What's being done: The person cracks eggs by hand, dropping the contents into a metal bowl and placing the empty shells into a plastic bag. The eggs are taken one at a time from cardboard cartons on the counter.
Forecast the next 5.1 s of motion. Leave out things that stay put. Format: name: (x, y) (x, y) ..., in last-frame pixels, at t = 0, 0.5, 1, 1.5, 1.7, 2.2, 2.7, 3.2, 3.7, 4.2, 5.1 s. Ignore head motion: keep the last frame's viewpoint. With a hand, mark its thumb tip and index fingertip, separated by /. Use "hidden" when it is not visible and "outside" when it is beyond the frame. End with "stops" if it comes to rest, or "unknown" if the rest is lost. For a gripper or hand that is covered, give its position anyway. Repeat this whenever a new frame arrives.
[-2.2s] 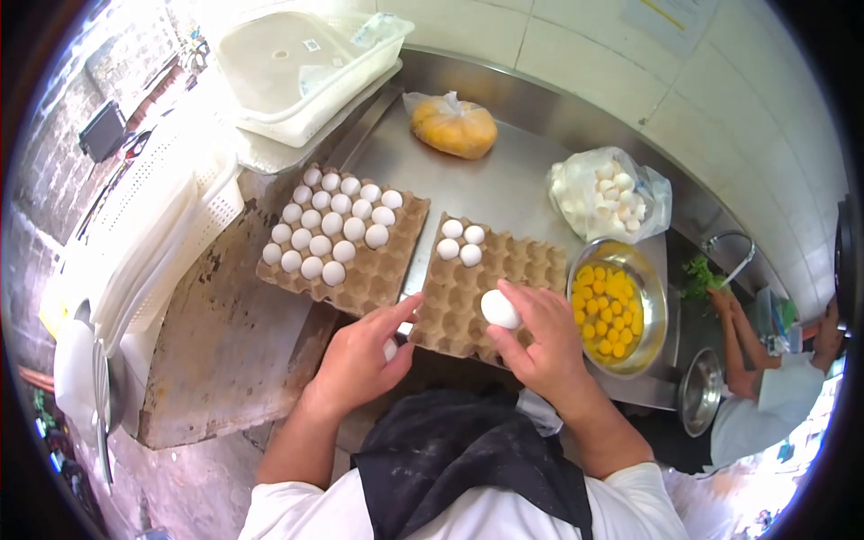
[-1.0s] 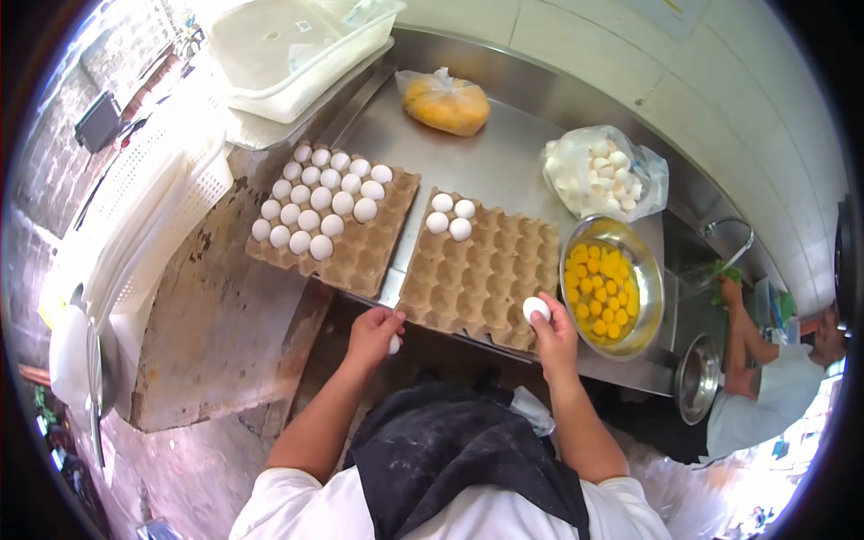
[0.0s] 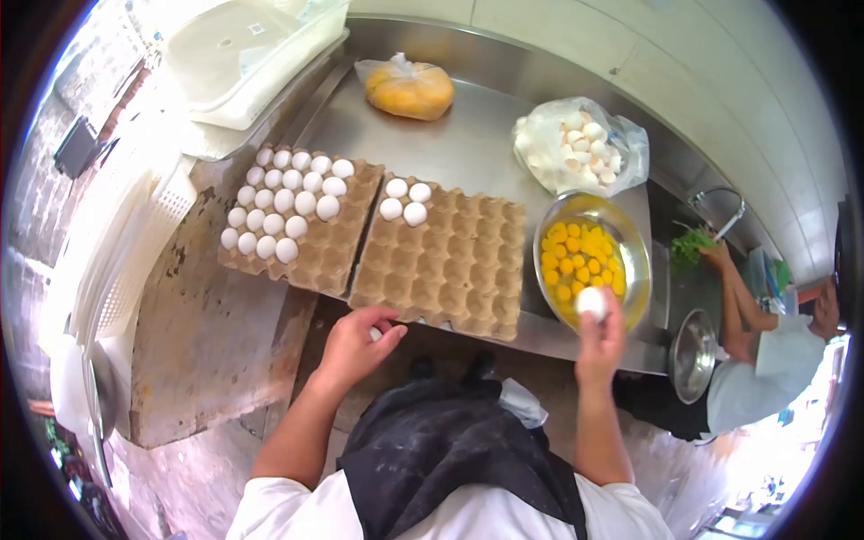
white egg: (591, 304) (653, 291) (643, 290) (619, 367) (599, 366) (614, 327) (587, 259) (585, 253) (604, 234) (630, 161) hidden
white egg: (375, 333) (361, 349) (364, 325) (380, 356) (397, 350) (488, 296) hidden hidden hidden (540, 264) (492, 302)
left hand: (400, 329)/(393, 313) (369, 312)/(370, 322) (360, 289)/(362, 299) (394, 321)/(392, 327) (417, 320)/(416, 318) (518, 312)/(521, 284) (582, 262)/(579, 243) (582, 256)/(580, 241) (592, 238)/(593, 217) (567, 268)/(554, 231) (458, 253)/(489, 259)
right hand: (586, 311)/(601, 288) (658, 287)/(658, 281) (647, 288)/(649, 281) (612, 368)/(630, 356) (590, 370)/(608, 357) (626, 329)/(621, 313) (603, 245)/(577, 251) (599, 239)/(579, 247) (612, 235)/(605, 231) (630, 151)/(621, 148) (492, 327)/(488, 286)

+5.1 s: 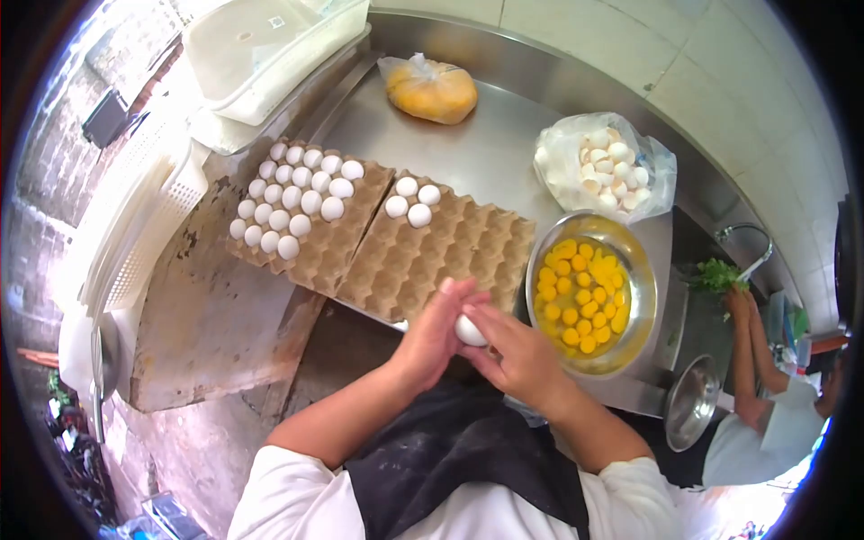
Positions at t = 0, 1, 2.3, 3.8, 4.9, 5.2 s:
white egg: (471, 329) (609, 407) (609, 284) (638, 164) hidden hidden
plastic bag of eggshells: (605, 166) (605, 166) (605, 166) (605, 166) (566, 148) (561, 140)
left hand: (441, 276)/(480, 281) (448, 304)/(468, 310) (602, 293)/(608, 268) (543, 307)/(544, 282) (522, 95)/(509, 95) (504, 84)/(493, 81)
right hand: (467, 356)/(468, 313) (603, 407)/(624, 401) (622, 272)/(604, 274) (634, 165)/(638, 151) (640, 131)/(636, 130) (642, 121)/(640, 115)

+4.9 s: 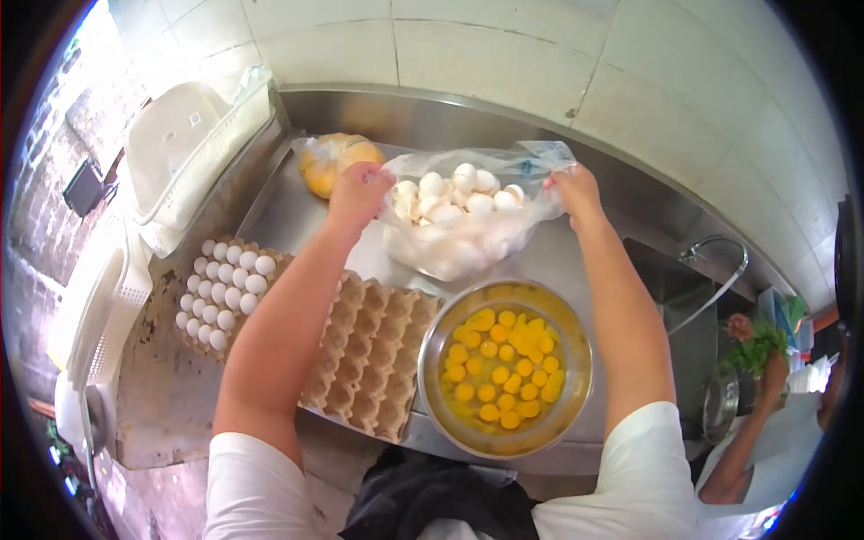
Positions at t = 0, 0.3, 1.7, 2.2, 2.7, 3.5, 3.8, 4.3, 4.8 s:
white egg: (322, 306) (322, 306) (425, 356) (558, 470) (546, 473) (515, 403) (511, 393) (507, 380) (515, 370)
white egg: hidden hidden (283, 348) (364, 414) (371, 424) (478, 404) (480, 399) (482, 387) (475, 373)
left hand: (391, 171)/(384, 172) (372, 163)/(368, 160) (268, 350)/(273, 334) (371, 386)/(382, 382) (389, 402)/(397, 395) (504, 414)/(508, 385) (498, 404)/(501, 380) (502, 388)/(499, 365) (492, 377)/(504, 357)
right hand: (554, 172)/(550, 171) (554, 159)/(554, 152) (434, 348)/(411, 342) (546, 476)/(571, 461) (532, 479)/(557, 467) (541, 392)/(508, 388) (527, 381)/(508, 381) (524, 367)/(505, 371) (531, 363)/(523, 362)

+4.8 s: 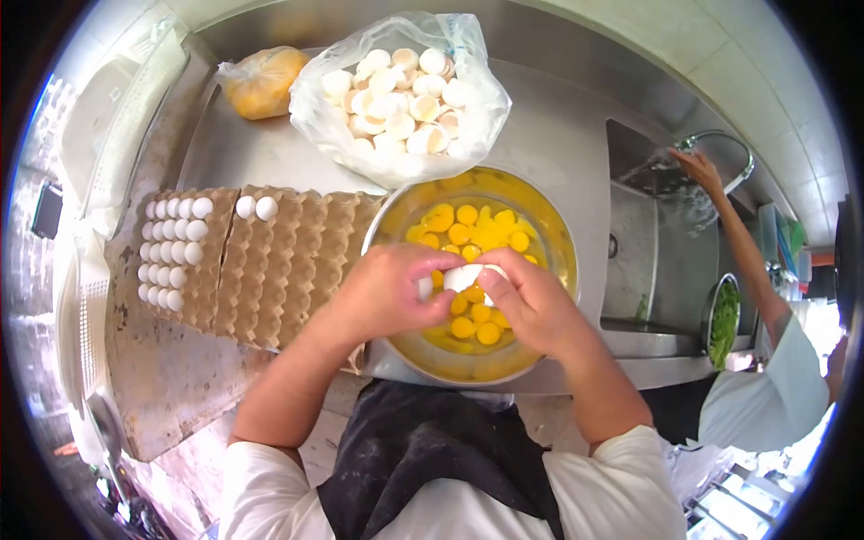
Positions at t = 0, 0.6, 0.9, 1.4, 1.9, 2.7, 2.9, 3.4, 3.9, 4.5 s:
white egg: (474, 279) (435, 234) hidden hidden hidden hidden hidden hidden hidden hidden
white egg: (424, 286) (371, 270) (332, 315) (493, 369) (546, 395) (488, 306) (476, 292) (465, 276) (466, 282) (439, 272)
left hand: (444, 291)/(455, 264) (413, 263)/(379, 192) (302, 270)/(342, 250) (340, 341)/(382, 302) (370, 325)/(399, 299) (474, 323)/(481, 283) (466, 307)/(468, 271) (457, 288)/(455, 260) (441, 289)/(451, 263) (422, 303)/(411, 239)
right hand: (489, 270)/(482, 268) (435, 226)/(421, 218) (396, 121)/(438, 55) (483, 385)/(513, 353) (540, 401)/(563, 391) (516, 287)/(482, 285) (500, 272)/(471, 275) (484, 257)/(461, 264) (481, 268)/(470, 264) (435, 267)/(428, 258)

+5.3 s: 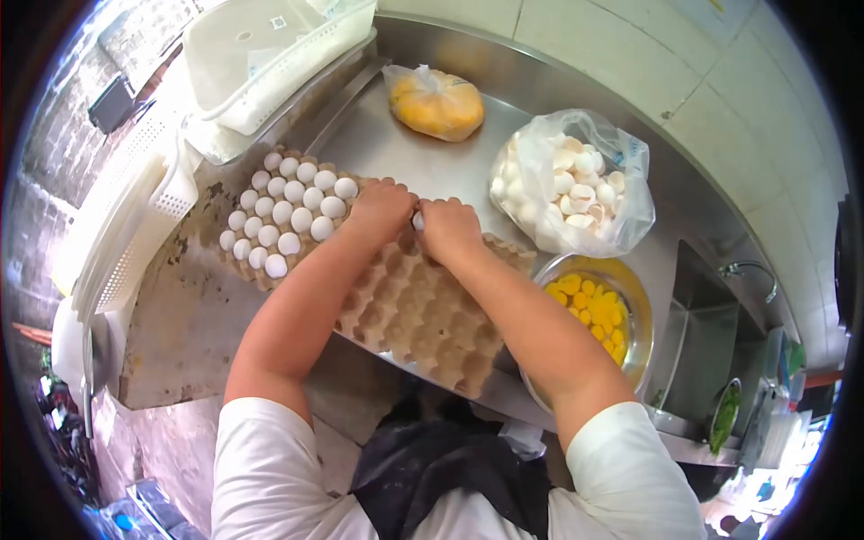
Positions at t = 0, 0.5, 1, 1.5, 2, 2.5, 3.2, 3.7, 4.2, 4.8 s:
white egg: (420, 220) (526, 245) (608, 445) (625, 432) (614, 366) (604, 348) (602, 343) (602, 342) (624, 330) (599, 309)
white egg: (395, 228) (388, 244) (475, 335) (552, 384) (596, 361) (586, 345) (584, 338) (582, 333) (590, 315) (562, 320)
left hand: (393, 216)/(408, 204) (383, 253)/(387, 226) (484, 301)/(499, 302) (575, 376)/(581, 352) (610, 373)/(625, 350) (597, 349)/(609, 330) (599, 346)/(607, 326) (595, 343)/(605, 324) (601, 318)/(621, 306) (589, 329)/(592, 294)
right hand: (424, 227)/(424, 209) (550, 234)/(522, 240) (599, 449)/(621, 441) (618, 436)/(639, 423) (639, 361)/(615, 352) (627, 340)/(604, 337) (625, 335)/(603, 336) (624, 334)/(603, 334) (643, 340)/(642, 322) (617, 296)/(591, 295)

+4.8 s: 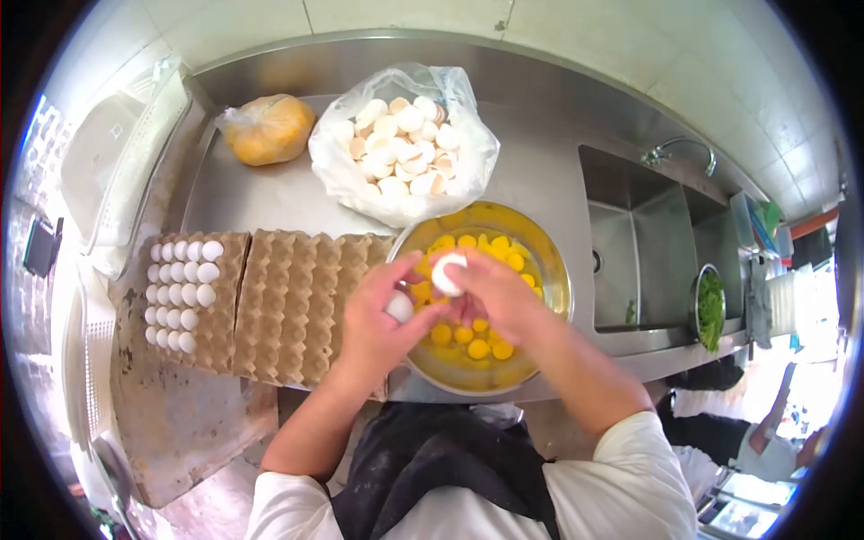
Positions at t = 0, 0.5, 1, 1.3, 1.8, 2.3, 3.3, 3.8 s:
white egg: (398, 306) (378, 355) (497, 414) (569, 407) (549, 373) (499, 317) (485, 309) (480, 303)
left hand: (439, 304)/(424, 265) (315, 316)/(374, 304) (443, 384)/(477, 373) (429, 362)/(446, 344) (475, 383)/(483, 343) (491, 333)/(494, 299) (477, 319)/(474, 295) (469, 311)/(471, 289)
right hand: (451, 257)/(434, 263) (398, 379)/(390, 334) (486, 428)/(512, 398) (559, 411)/(581, 398) (570, 375)/(561, 348) (521, 300)/(498, 304) (500, 292)/(482, 300) (494, 284)/(478, 295)

